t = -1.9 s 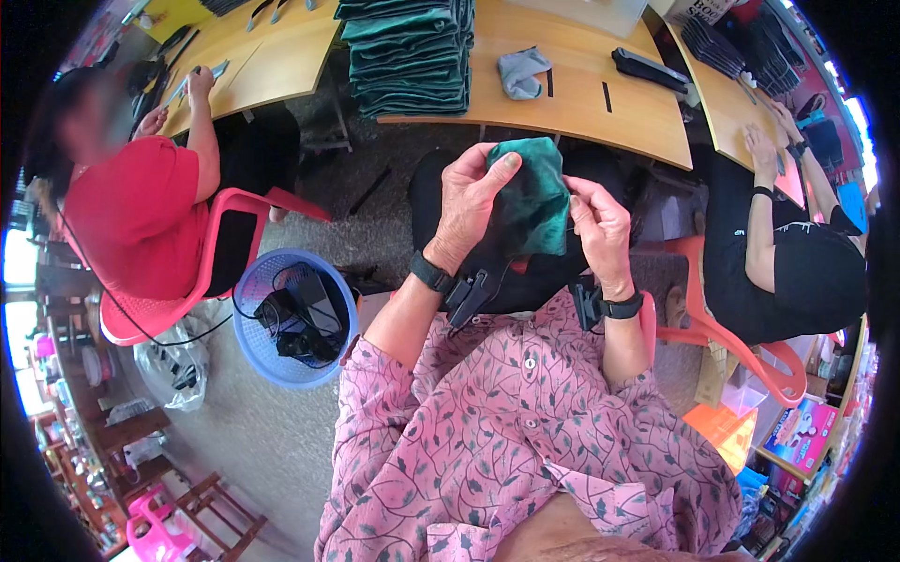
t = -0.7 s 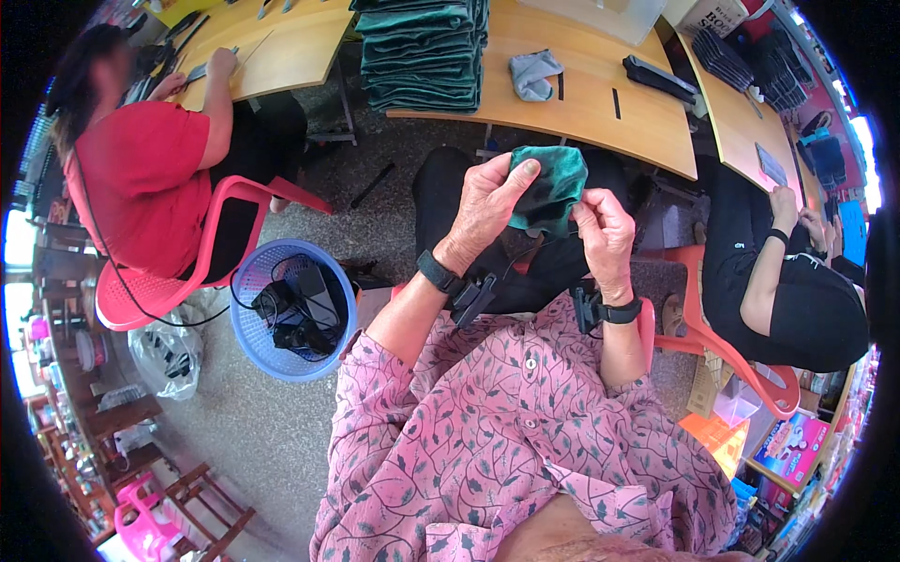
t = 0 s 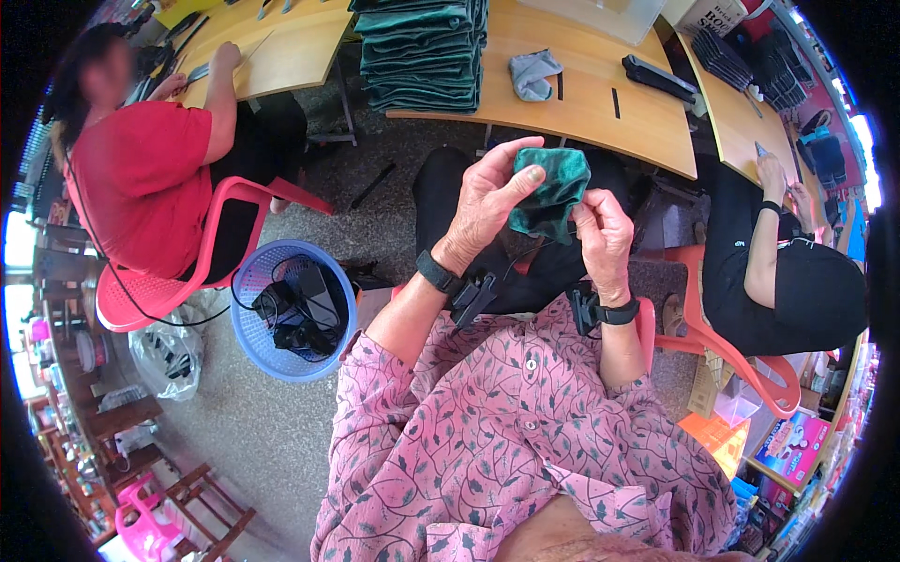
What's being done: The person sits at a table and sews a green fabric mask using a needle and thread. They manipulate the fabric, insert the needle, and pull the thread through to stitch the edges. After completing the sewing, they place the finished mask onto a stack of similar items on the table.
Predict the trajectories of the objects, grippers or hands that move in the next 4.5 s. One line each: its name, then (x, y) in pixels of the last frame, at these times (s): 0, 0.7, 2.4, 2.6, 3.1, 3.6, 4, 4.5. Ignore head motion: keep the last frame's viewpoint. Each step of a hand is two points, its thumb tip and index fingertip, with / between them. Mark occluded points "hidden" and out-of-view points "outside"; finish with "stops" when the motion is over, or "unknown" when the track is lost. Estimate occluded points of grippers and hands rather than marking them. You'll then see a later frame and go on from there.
left hand: (543, 170)/(542, 142) (543, 177)/(554, 172) (531, 169)/(526, 160) (535, 171)/(532, 167) (531, 166)/(534, 153) (533, 170)/(539, 158) (530, 164)/(538, 151) (533, 166)/(544, 161)

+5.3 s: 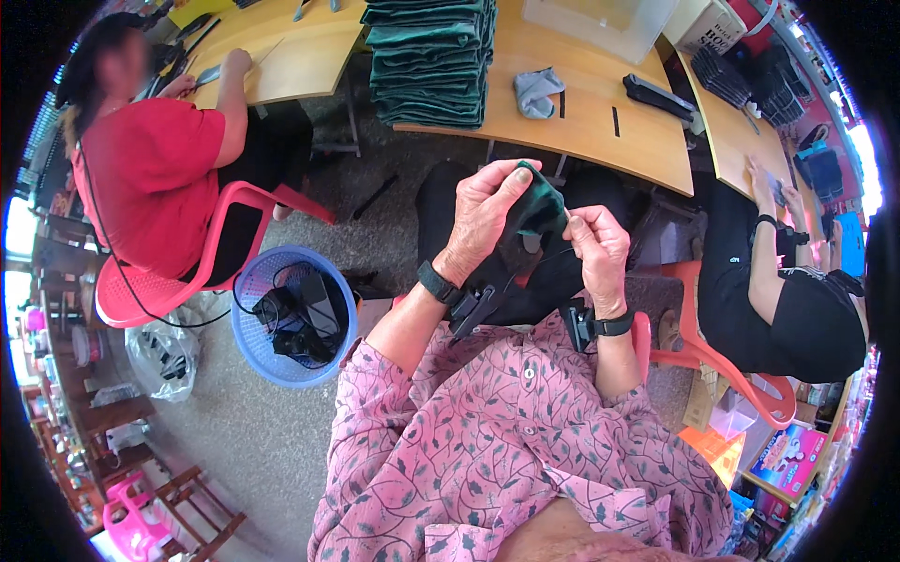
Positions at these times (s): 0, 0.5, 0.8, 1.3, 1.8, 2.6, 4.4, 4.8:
dark green fabric pouch: (540, 205) (520, 202) (520, 215) (508, 182) (472, 86) outside stops
thin wooden stick: (567, 214) (565, 198) (548, 191) (573, 156) (545, 27) outside (574, 92) (574, 79)
left hand: (527, 176)/(535, 168) (496, 157)/(507, 154) (528, 181)/(530, 177) (462, 153)/(465, 138) (407, 61)/(396, 73) outside (294, 406)/(345, 446) (643, 471)/(656, 469)
right hand: (575, 218)/(570, 220) (581, 219)/(583, 220) (539, 221)/(544, 186) (557, 188)/(563, 193) (536, 62)/(539, 79) (535, 10)/(539, 14) (591, 120)/(595, 107) (571, 109)/(564, 87)

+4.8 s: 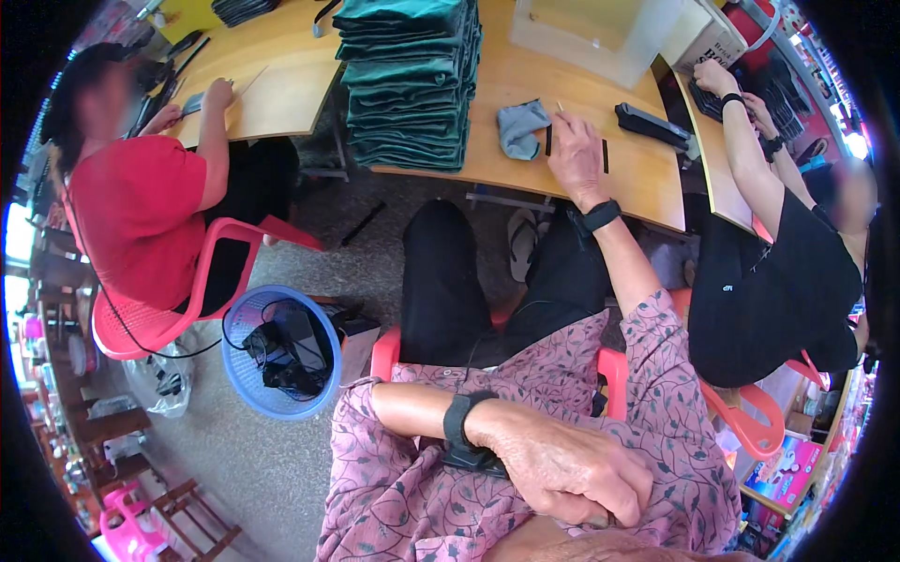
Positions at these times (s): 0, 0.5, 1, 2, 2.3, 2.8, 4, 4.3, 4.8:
thin wooden stick: (561, 111) (571, 138) stops
pale blue inside-out fabric pouch: (520, 129) (521, 138) (516, 180) (504, 251) (484, 246) (482, 237) (490, 257) (493, 255) (502, 251)
left hand: (598, 529)/(611, 527) (596, 537)/(605, 532) (594, 527)/(607, 517) (454, 218)/(463, 207) (435, 212)/(446, 211) (420, 208)/(427, 216) (473, 231)/(479, 233) (474, 232)/(477, 229) (458, 229)/(451, 220)
right hand: (558, 140)/(551, 117) (537, 139)/(530, 128) (534, 165)/(525, 151) (524, 229)/(510, 232) (534, 224)/(510, 214) (535, 222)/(525, 215) (525, 226)/(510, 227) (519, 238)/(509, 232) (532, 225)/(522, 220)

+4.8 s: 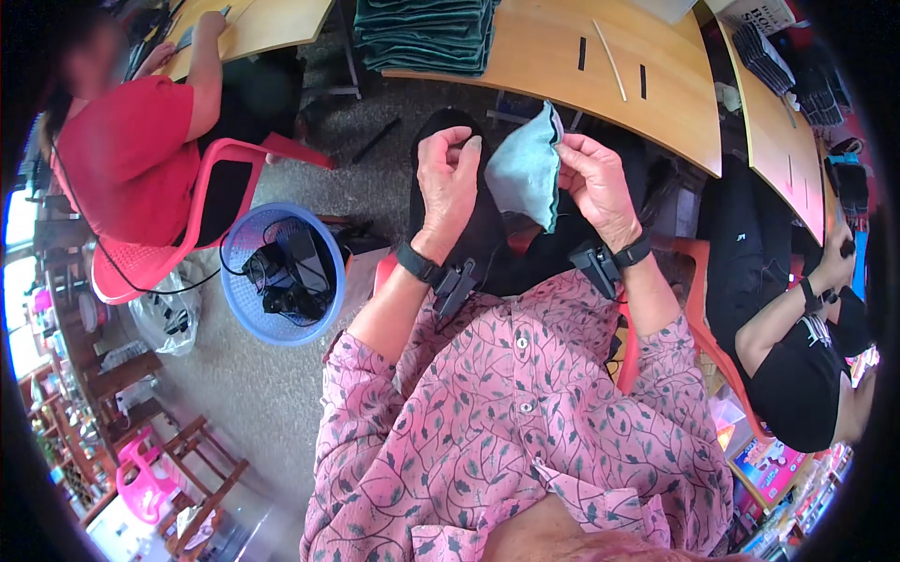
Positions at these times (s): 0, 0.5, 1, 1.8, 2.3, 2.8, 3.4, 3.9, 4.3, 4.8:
pale blue inside-out fabric pouch: (527, 169) (525, 145) (523, 149) (528, 155) (524, 158) (516, 158) (509, 160) (522, 170) (533, 158) (513, 161)
left hand: (477, 142)/(469, 132) (520, 172)/(514, 164) (526, 185)/(521, 182) (519, 179)/(516, 185) (528, 178)/(523, 188) (520, 179)/(512, 174) (510, 182)/(504, 166) (503, 185)/(502, 168) (514, 177)/(515, 168) (507, 181)/(501, 173)
right hand: (563, 144)/(551, 138) (555, 151)/(549, 139) (541, 164)/(539, 145) (530, 177)/(530, 179) (531, 181)/(534, 186) (531, 178)/(536, 179) (524, 182)/(531, 181) stops

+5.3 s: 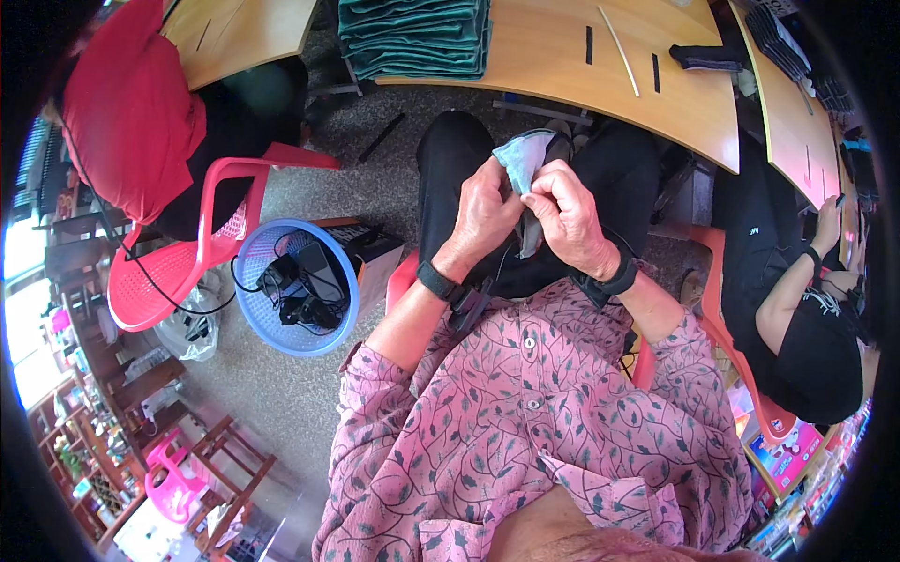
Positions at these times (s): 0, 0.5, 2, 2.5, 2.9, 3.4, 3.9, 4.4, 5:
pale blue inside-out fabric pouch: (523, 163) (509, 158) (511, 171) (507, 170) (508, 164) (532, 185) (537, 205) (524, 181) (531, 178)
left hand: (522, 186)/(515, 171) (516, 181)/(508, 162) (514, 179)/(517, 165) (507, 179)/(507, 159) (504, 175)/(502, 161) (527, 186)/(533, 173) (536, 210)/(557, 188) (504, 164)/(531, 145) (522, 174)/(543, 166)
right hand: (529, 197)/(541, 195) (533, 186)/(538, 178) (520, 211)/(527, 207) (525, 198)/(531, 190) (523, 190)/(534, 192) (547, 163)/(539, 181) (536, 178)/(534, 182) (557, 175)/(556, 165) (555, 172)/(559, 184)

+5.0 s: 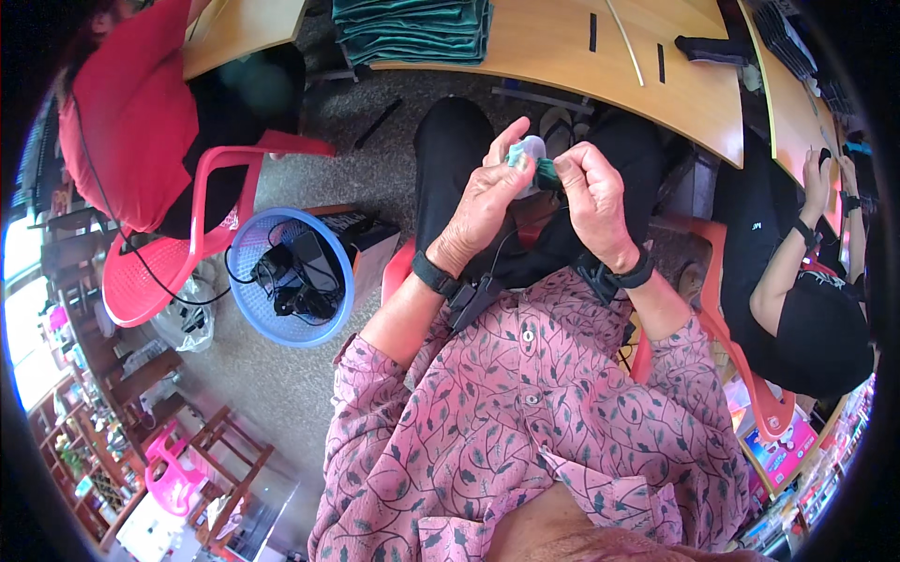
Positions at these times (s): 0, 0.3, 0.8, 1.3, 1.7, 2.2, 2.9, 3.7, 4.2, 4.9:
pale blue inside-out fabric pouch: (532, 166) (529, 170) (528, 165) (523, 161) (523, 188) (532, 198) (538, 221) (540, 210) (544, 208) (546, 195)
left hand: (522, 162)/(544, 154) (493, 140)/(542, 139) (512, 153)/(544, 151) (532, 174)/(537, 180) (513, 159)/(503, 131) (533, 191)/(524, 182) (537, 208)/(532, 192) (540, 206)/(525, 191) (541, 194)/(535, 175) (533, 196)/(525, 186)
right hand: (557, 161)/(560, 172) (559, 160)/(554, 165) (548, 170)/(554, 160) (547, 172)/(548, 156) (544, 179)/(543, 174) (549, 172)/(552, 172) (552, 171)/(552, 170) (552, 178)/(541, 171) (555, 159)/(550, 168) (564, 145)/(556, 156)

